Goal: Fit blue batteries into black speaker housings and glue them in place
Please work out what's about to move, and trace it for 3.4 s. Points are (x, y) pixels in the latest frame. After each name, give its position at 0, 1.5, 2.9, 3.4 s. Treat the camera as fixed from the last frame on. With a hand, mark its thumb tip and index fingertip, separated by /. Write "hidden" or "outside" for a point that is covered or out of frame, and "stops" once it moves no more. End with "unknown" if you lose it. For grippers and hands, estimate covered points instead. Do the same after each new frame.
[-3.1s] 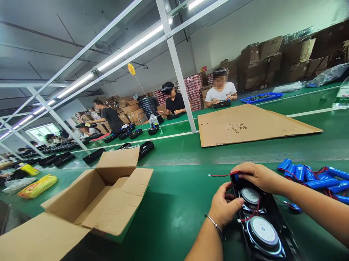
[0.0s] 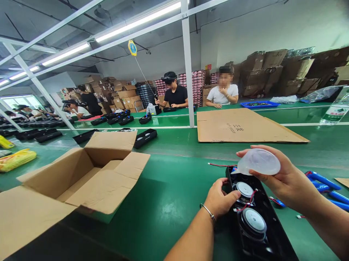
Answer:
left hand: (240, 194)/(230, 180) (241, 194)/(230, 180) (239, 193)/(231, 181) (233, 192)/(229, 180)
right hand: (252, 171)/(252, 149) (248, 170)/(244, 151) (249, 172)/(245, 154) (251, 173)/(248, 153)

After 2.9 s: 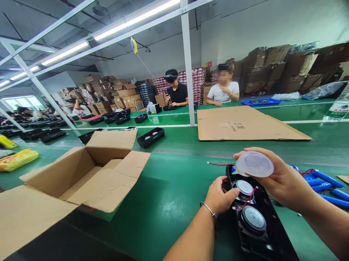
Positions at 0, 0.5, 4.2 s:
left hand: (239, 192)/(231, 179) (234, 190)/(230, 178) (216, 173)/(216, 174)

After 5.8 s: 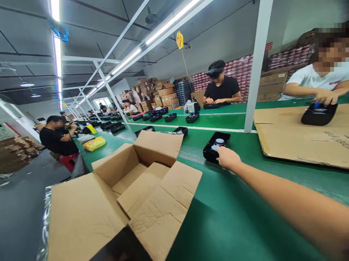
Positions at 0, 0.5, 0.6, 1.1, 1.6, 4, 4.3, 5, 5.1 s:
black speaker housing: (217, 146) outside outside hidden hidden hidden hidden hidden hidden
right hand: (216, 158)/(217, 154) outside unknown

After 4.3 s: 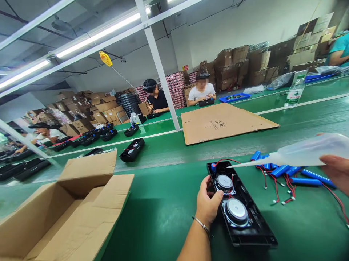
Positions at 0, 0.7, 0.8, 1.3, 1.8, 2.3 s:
translucent glue squeeze bottle: hidden (240, 159) (236, 160) (226, 163) (224, 164) (226, 166)

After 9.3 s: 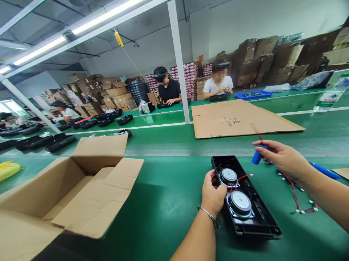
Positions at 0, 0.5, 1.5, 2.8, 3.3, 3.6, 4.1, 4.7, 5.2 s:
blue battery with red lead: (259, 154) (221, 157) (218, 161) stops
translucent glue squeeze bottle: hidden hidden hidden hidden hidden hidden (271, 149) (238, 155) (234, 154)
left hand: (224, 187)/(217, 171) (225, 187)/(217, 171) (224, 186)/(217, 170) (224, 186)/(217, 170) (221, 180)/(218, 171) stops
right hand: (255, 148)/(253, 144) (226, 158)/(221, 155) (220, 159)/(213, 157) unknown

